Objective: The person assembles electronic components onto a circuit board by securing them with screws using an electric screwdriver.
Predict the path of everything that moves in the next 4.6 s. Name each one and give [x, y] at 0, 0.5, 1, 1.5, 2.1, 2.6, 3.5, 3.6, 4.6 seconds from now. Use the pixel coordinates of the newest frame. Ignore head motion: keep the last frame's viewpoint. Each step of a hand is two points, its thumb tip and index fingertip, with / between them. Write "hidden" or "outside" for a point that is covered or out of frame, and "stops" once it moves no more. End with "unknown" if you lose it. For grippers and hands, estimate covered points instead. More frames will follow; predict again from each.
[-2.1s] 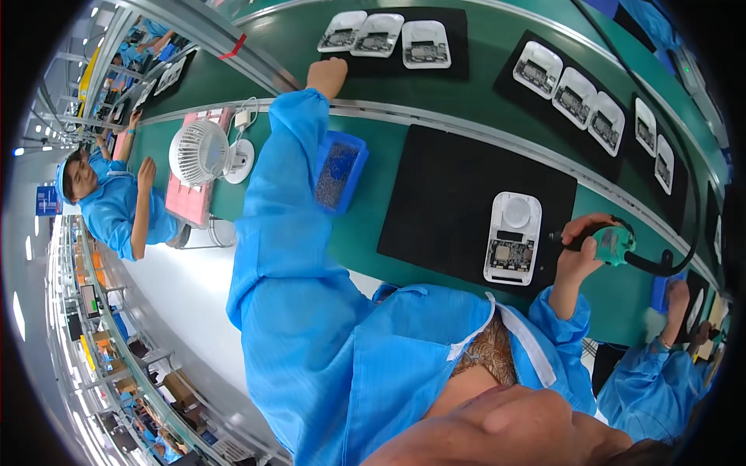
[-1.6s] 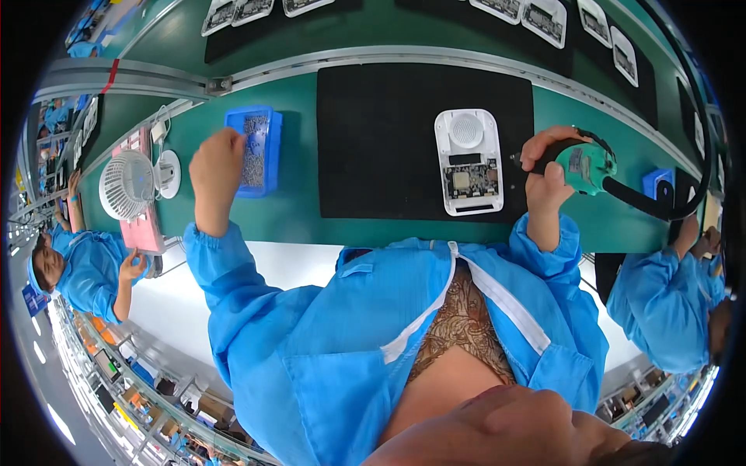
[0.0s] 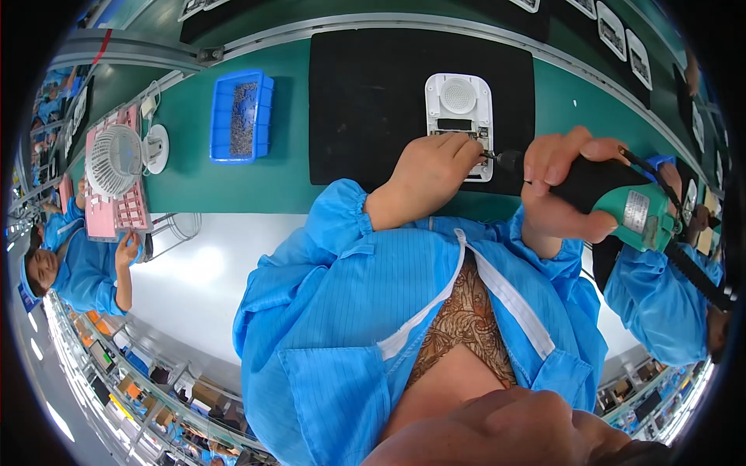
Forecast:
green and black electric screwdriver: [612, 204] [581, 148] [566, 139] [563, 134] [614, 210] [596, 206] [566, 207] [566, 207] [599, 221]
white housing with circuit board: [458, 126] [458, 129] [458, 129] [458, 129] [458, 125] [462, 131] [462, 131] [462, 131] [473, 134]
left hand: [477, 164]/[474, 154] [238, 98]/[233, 96] [250, 101]/[249, 98] [250, 91]/[246, 89] [474, 163]/[473, 153] [450, 140]/[450, 116] [244, 101]/[243, 98] [244, 101]/[243, 98] [456, 156]/[455, 148]
right hand: [606, 267]/[587, 147] [562, 165]/[543, 94] [546, 155]/[532, 96] [531, 152]/[517, 105] [598, 275]/[588, 153] [574, 272]/[568, 153] [539, 234]/[533, 165] [531, 233]/[524, 175] [579, 294]/[571, 161]

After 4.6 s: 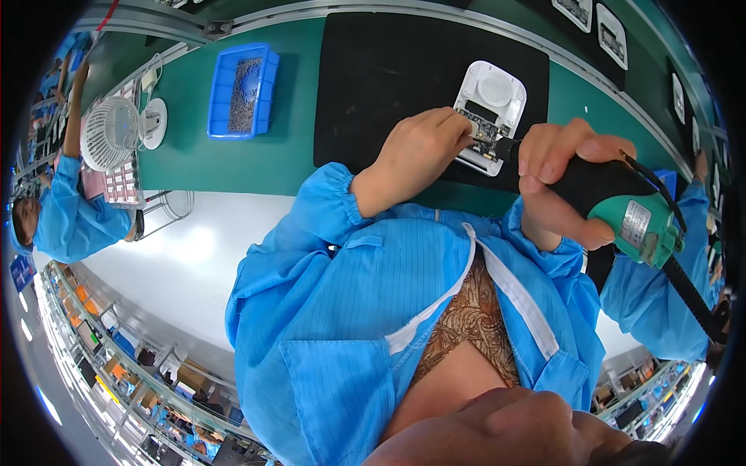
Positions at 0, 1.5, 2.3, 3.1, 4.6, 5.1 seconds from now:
green and black electric screwdriver: [615, 207] [564, 99] [600, 139] [604, 175] [510, 137] [635, 220]
white housing with circuit board: [487, 118] [477, 107] [477, 107] [490, 109] [508, 101] [499, 115]
left hand: [465, 140]/[466, 132] [259, 65]/[257, 63] [438, 121]/[441, 114] [463, 141]/[462, 129] [456, 181]/[468, 166] [463, 166]/[473, 159]
right hand: [592, 281]/[590, 147] [536, 116]/[515, 61] [591, 194]/[549, 75] [583, 253]/[564, 110] [452, 156]/[473, 106] [625, 241]/[622, 178]

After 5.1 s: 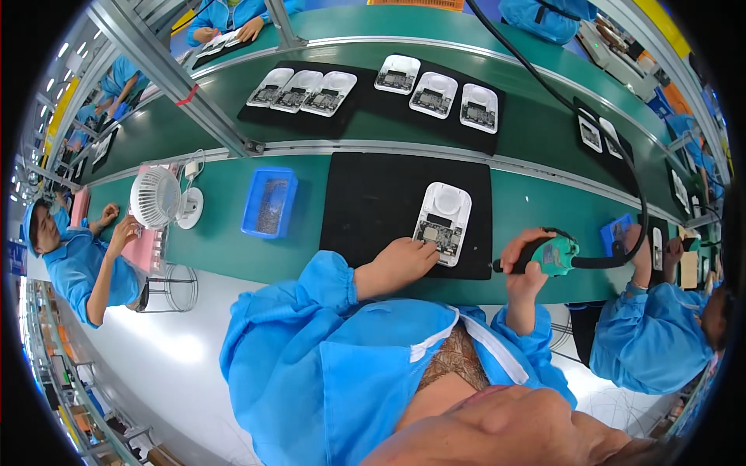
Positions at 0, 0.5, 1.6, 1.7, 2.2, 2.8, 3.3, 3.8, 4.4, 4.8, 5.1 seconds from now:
green and black electric screwdriver: [543, 255] [548, 260] [591, 240] [594, 239] [582, 225] [570, 218] [536, 195] [546, 197] [554, 198] [549, 200] [556, 203]
white housing with circuit board: [443, 223] [491, 163] [630, 177] [625, 162] stops
left hand: [423, 265]/[430, 258] [469, 194]/[481, 183] [620, 188]/[624, 188] [620, 181]/[624, 179] [585, 196]/[595, 193] [480, 208]/[488, 197] [463, 243]/[466, 217] [473, 240]/[473, 219] [331, 206]/[325, 200] [332, 198]/[326, 196] [336, 192]/[329, 191]
right hand: [534, 270]/[529, 233] [521, 257]/[543, 235] [576, 222]/[593, 216] [581, 221]/[595, 216] [572, 214]/[589, 208] [560, 214]/[578, 206] [522, 196]/[527, 186] [555, 187]/[540, 181] [564, 186]/[550, 182] [567, 185]/[550, 180] [572, 187]/[555, 184]

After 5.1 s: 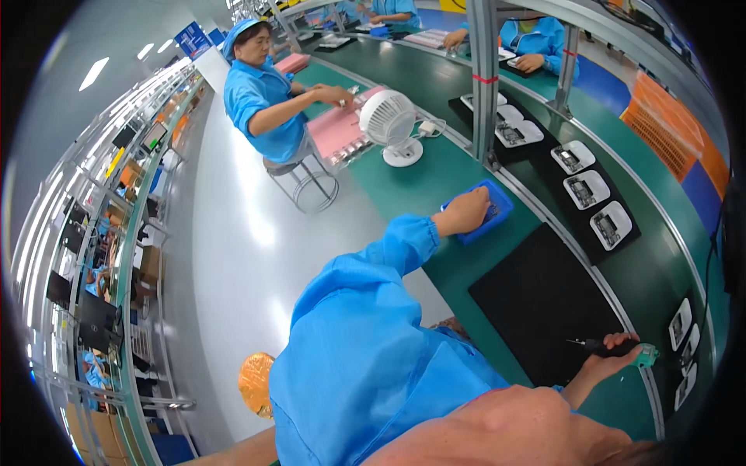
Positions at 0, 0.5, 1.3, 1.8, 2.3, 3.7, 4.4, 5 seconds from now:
green and black electric screwdriver: [621, 349] [633, 348] [625, 348] [623, 344] [619, 334] [612, 327] [618, 330] [626, 357]
left hand: [486, 204]/[482, 200] [537, 284]/[539, 280] [562, 333]/[560, 324] [561, 339]/[560, 330] [575, 310]/[574, 308] [566, 316]/[565, 318] [572, 300]/[570, 305] [574, 303]/[570, 309]
right hand: [641, 345]/[632, 333] [640, 351]/[636, 328] [629, 354]/[629, 322] [626, 349]/[626, 321] [643, 330]/[629, 318] [629, 321]/[612, 313] [634, 325]/[620, 315] [640, 351]/[626, 343]

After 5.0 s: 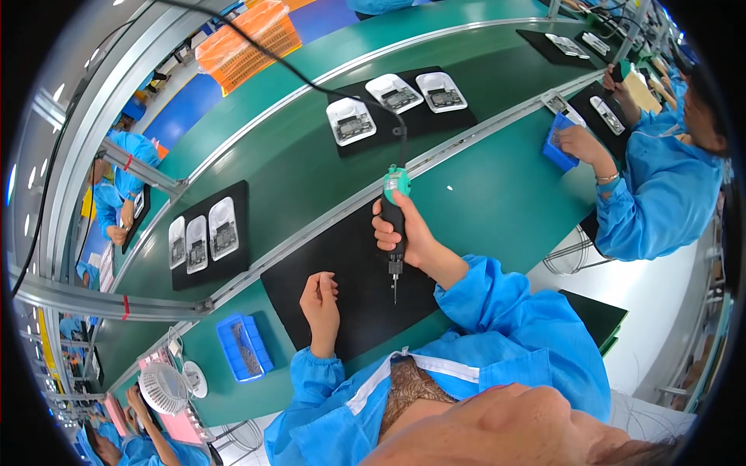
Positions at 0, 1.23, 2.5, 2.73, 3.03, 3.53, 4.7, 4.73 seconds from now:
green and black electric screwdriver: [395, 213] [381, 224] [385, 223] [379, 223] stops
white housing with circuit board: [441, 92] [441, 92] [441, 92] [441, 92] [441, 92] [441, 92] [344, 108] [344, 107]
black carrier mat: [400, 112] [400, 112] [400, 112] [400, 112] [340, 141] [342, 143] [315, 142] [316, 139]
left hand: [324, 275]/[332, 276] [321, 278]/[327, 277] [326, 271]/[328, 270] [329, 199]/[325, 194] [347, 144]/[345, 126] [314, 180]/[288, 158] [359, 137]/[358, 136] [359, 136]/[357, 134]
right hand: [394, 191]/[378, 213] [383, 199]/[368, 220] [387, 197]/[369, 216] [380, 199]/[365, 218] [378, 202]/[362, 222] [377, 202]/[364, 221] [370, 209]/[355, 228] [371, 208]/[356, 227]

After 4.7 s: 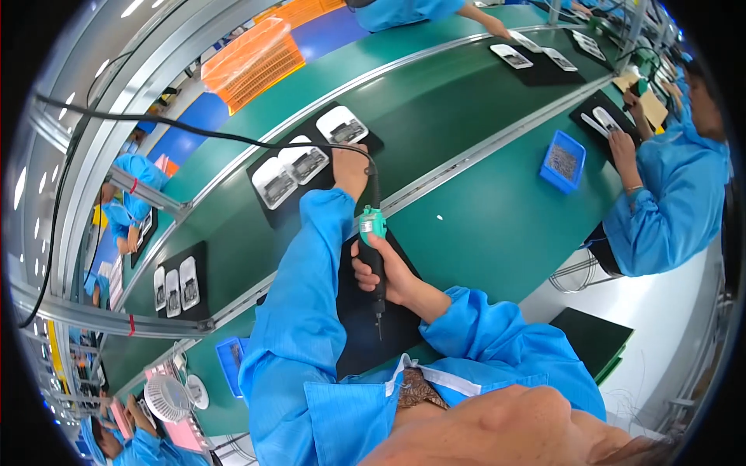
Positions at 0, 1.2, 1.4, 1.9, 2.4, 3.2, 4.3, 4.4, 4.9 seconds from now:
green and black electric screwdriver: [373, 248] [384, 236] [403, 233] [478, 189] [485, 187] [518, 169] [521, 173] stops
black carrier mat: [315, 161] [301, 173] stops
black carrier mat: [536, 65] [536, 65] [536, 65] [536, 65] [536, 65] [528, 72] [434, 122] [419, 124] [410, 132]
white housing with circuit board: hidden hidden hidden hidden [534, 71] [534, 71] [434, 121] [420, 126] [413, 127]
white housing with circuit board: hidden hidden hidden hidden [550, 62] [550, 62] [464, 97] [451, 99] [445, 105]
left hand: [360, 156]/[357, 154] [375, 224]/[367, 203] [373, 219]/[366, 205] [368, 210]/[364, 205] [381, 202]/[378, 191] [513, 101]/[508, 87] [399, 161]/[396, 149] [390, 168]/[386, 154] [420, 151]/[419, 136]
right hand: [369, 234]/[355, 254] [385, 217]/[365, 241] [406, 210]/[385, 234] [480, 169]/[462, 192] [488, 170]/[465, 191] [530, 166]/[494, 184] [529, 158]/[506, 171] [529, 157]/[507, 170] [534, 160]/[511, 174]

